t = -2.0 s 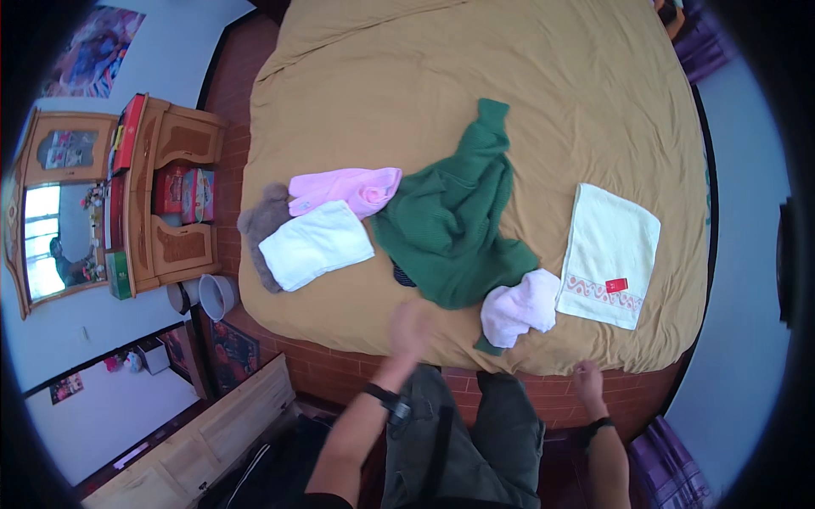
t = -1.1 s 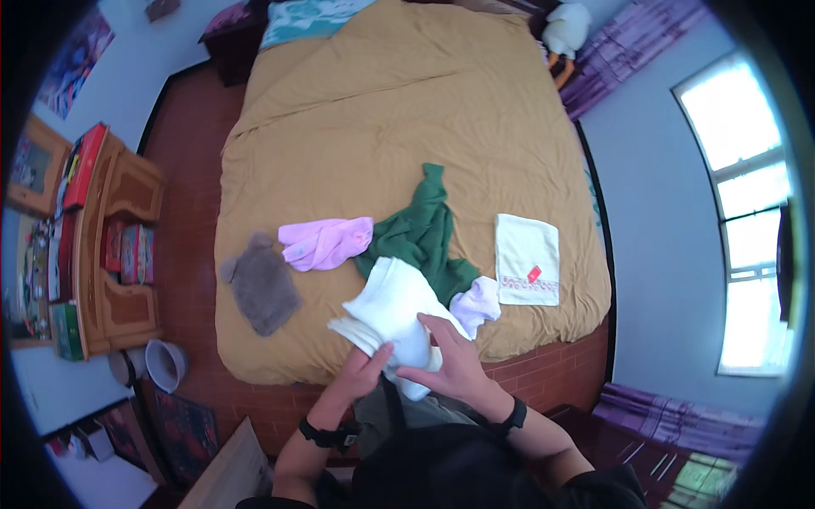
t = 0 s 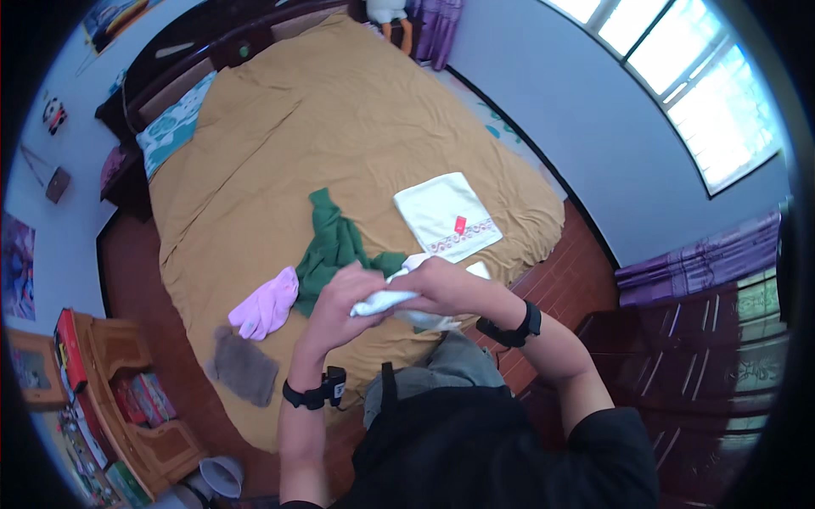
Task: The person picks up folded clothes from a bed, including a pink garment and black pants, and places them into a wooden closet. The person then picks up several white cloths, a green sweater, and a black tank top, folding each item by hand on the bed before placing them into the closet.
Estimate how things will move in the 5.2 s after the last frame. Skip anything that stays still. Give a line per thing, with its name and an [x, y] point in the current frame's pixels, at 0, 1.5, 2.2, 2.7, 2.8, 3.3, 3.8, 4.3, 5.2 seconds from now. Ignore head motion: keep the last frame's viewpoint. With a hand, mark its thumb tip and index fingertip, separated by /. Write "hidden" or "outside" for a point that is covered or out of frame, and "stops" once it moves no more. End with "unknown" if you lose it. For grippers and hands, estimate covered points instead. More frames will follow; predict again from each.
white towel with dark stitched stripes: [397, 295] [456, 223] [442, 215] stops
pale pink embroidered towel: [414, 289] [414, 289] [416, 301] [398, 286] [392, 289] [334, 257] [348, 271] [427, 265] [465, 209]
left hand: [384, 316]/[381, 281] [402, 212]/[398, 212] [406, 310]/[393, 298] [351, 281]/[362, 271] [333, 272]/[350, 257] [292, 266]/[306, 234] [304, 292]/[306, 261] [395, 281]/[381, 231] [391, 221]/[391, 209]
right hand: [403, 309]/[393, 296] [477, 182]/[473, 183] [457, 317]/[450, 312] [457, 295]/[453, 283] [470, 303]/[466, 293] [405, 300]/[395, 262] [405, 241]/[395, 235] [419, 257]/[413, 256] [515, 210]/[510, 203]

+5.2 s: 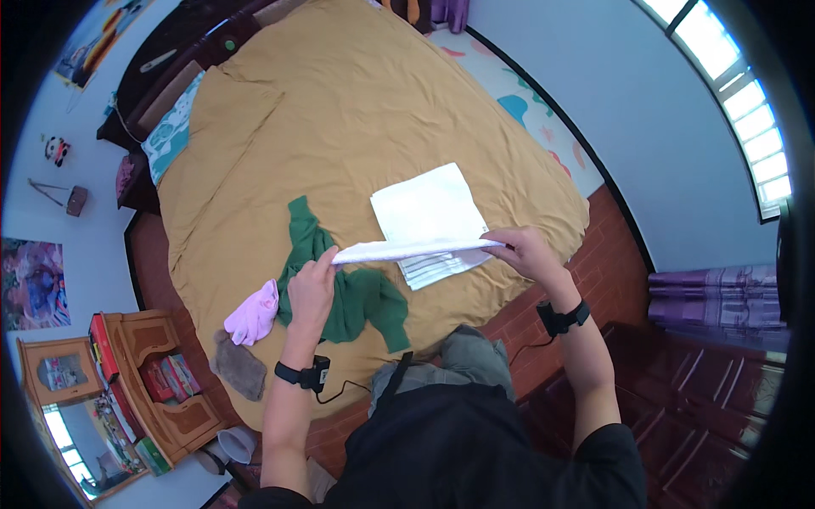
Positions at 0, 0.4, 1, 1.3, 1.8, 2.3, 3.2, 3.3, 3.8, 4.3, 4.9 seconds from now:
pale pink embroidered towel: [418, 249] [434, 255] [440, 296] [418, 293] [440, 268] [454, 256] [435, 223] stops
bright pink towel: [252, 314] [252, 314] [252, 314] [252, 314] [252, 314] [252, 314] [255, 321] [256, 323] [256, 373] [281, 374] [337, 396]
left hand: [331, 263]/[332, 248] [359, 261]/[357, 248] [368, 283]/[361, 260] [342, 292]/[338, 273] [353, 303]/[361, 288] [384, 247]/[381, 251] [277, 329]/[273, 316] [278, 336]/[275, 323] [259, 400]/[249, 373] [283, 400]/[282, 387] [309, 397]/[315, 363]
right hand: [490, 249]/[486, 237] [510, 257]/[506, 244] [499, 278]/[482, 276] [499, 271]/[489, 262] [525, 260]/[524, 248] [507, 203]/[506, 200] [509, 285]/[511, 279] [512, 302]/[514, 299] [296, 354]/[284, 285] [330, 342]/[319, 336] [403, 379]/[403, 381]

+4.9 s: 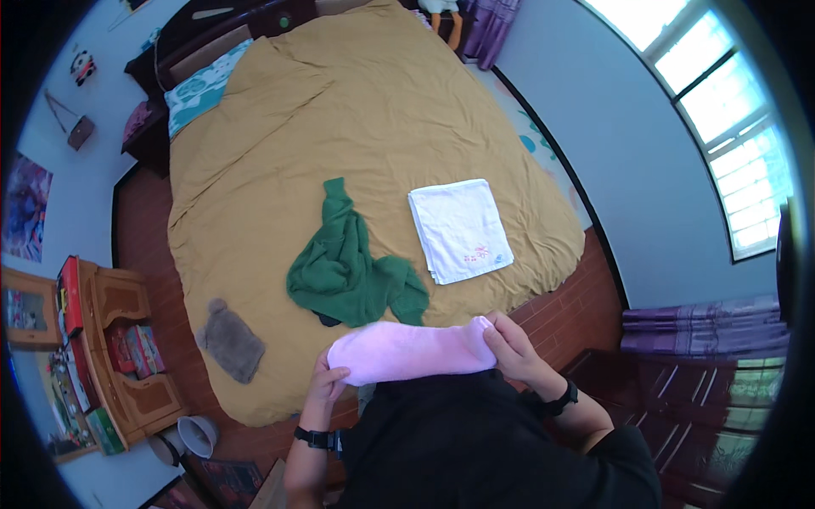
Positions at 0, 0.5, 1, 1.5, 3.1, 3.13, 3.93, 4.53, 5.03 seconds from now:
white towel with dark stitched stripes: hidden hidden hidden hidden [435, 212] [432, 213] [428, 229] stops
pale pink embroidered towel: [460, 230] [460, 230] [460, 230] [460, 230] [430, 214] [428, 214] [426, 232] stops
bright pink towel: [411, 351] [488, 293] [498, 252] [455, 221] [425, 214] [423, 214] [420, 228] [419, 238] [419, 238]
cream towel with red tag: hidden hidden hidden hidden [448, 212] [447, 213] [447, 233] [444, 226] [444, 226]
green knit sweater: [341, 270] [341, 270] [341, 270] [341, 270] [341, 270] [341, 270] [341, 270] [340, 278] [367, 319]
left hand: [348, 368]/[353, 334] [402, 322]/[402, 312] [436, 270]/[435, 272] [403, 209]/[402, 209] [426, 223]/[434, 226] [428, 224]/[432, 228] [444, 260]/[431, 260] [338, 316]/[328, 320] [365, 323]/[389, 313]
right hand: [483, 331]/[476, 337] [554, 266]/[550, 266] [535, 232]/[532, 236] [479, 189]/[481, 195] [447, 255]/[441, 231] [445, 257]/[439, 233] [423, 194]/[420, 182] [387, 306]/[376, 292] [465, 391]/[474, 394]

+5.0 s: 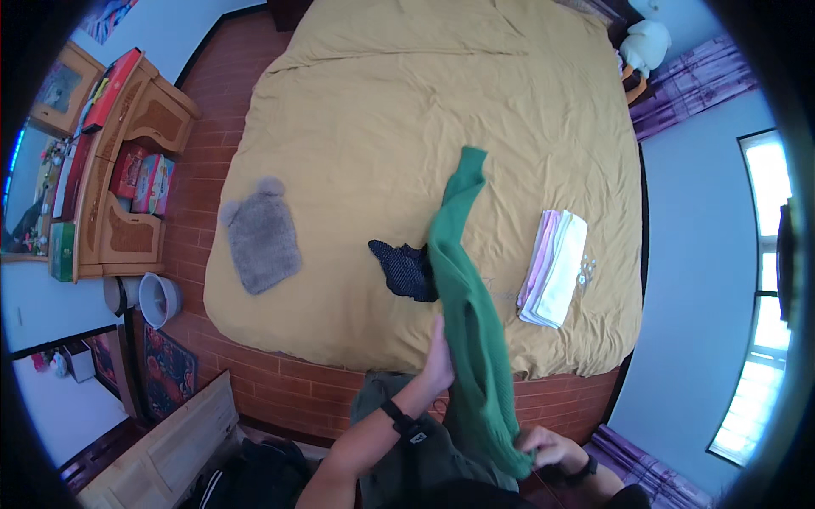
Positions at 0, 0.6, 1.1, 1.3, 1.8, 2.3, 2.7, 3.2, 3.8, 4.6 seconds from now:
green knit sweater: [471, 324] [541, 475] outside outside [455, 371] [395, 382] [369, 338] [371, 238] [360, 227] [315, 197]
left hand: [445, 317]/[472, 319] [486, 443]/[517, 405] [426, 496]/[554, 391] [405, 438]/[497, 326] [247, 284]/[226, 242] [215, 368]/[215, 354] [205, 271]/[194, 267] [258, 246]/[237, 242] [207, 330]/[205, 329] [262, 216]/[250, 205]
right hand: [531, 457]/[525, 457] [497, 496]/[505, 447] outside/[529, 490] [657, 488]/[632, 404] [606, 316]/[625, 275] [525, 376]/[528, 355] [515, 273]/[526, 262] [484, 281]/[491, 273] [549, 333]/[555, 317] [335, 240]/[337, 225]

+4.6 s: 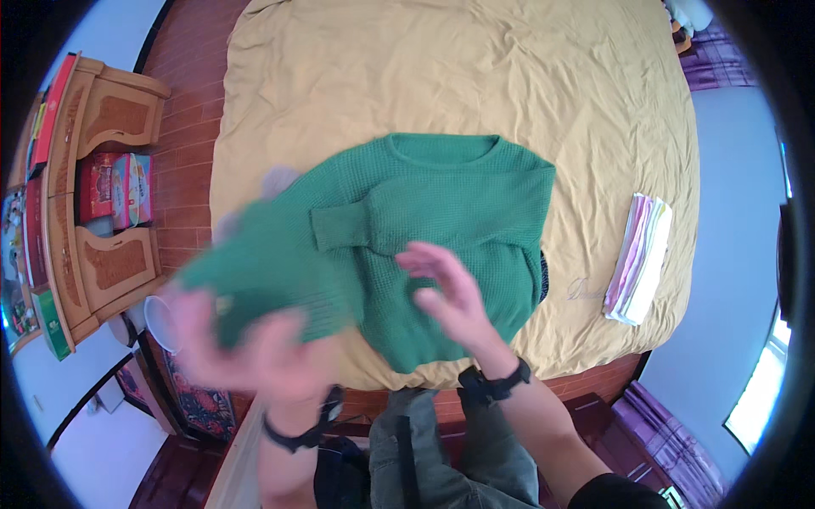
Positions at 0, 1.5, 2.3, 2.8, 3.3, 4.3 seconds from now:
green knit sweater: [427, 248] [441, 320] [442, 310] outside hidden outside
left hand: [307, 281]/[281, 282] [354, 371]/[356, 352] [357, 342]/[353, 317] outside unknown
right hand: [430, 278]/[420, 241] [535, 339]/[536, 325] [522, 328]/[513, 316] [624, 454]/[612, 445] unknown

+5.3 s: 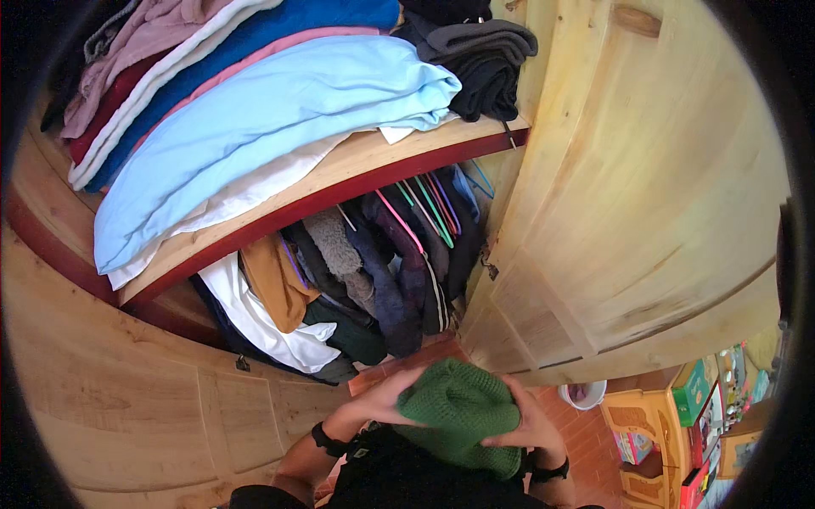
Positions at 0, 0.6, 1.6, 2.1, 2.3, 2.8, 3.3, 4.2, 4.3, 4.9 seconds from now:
green knit sweater: [461, 414] [482, 401] [599, 214] outside outside outside outside outside outside hidden
left hand: [432, 421]/[448, 367] outside [279, 461]/[284, 438] [155, 270]/[169, 271] [159, 253]/[171, 259] [170, 265]/[175, 261] [166, 258]/[177, 259] [236, 257]/[238, 245] [254, 260]/[256, 244] outside
right hand: [483, 442]/[489, 378] [520, 420]/[517, 383] [642, 238]/[628, 196] unknown

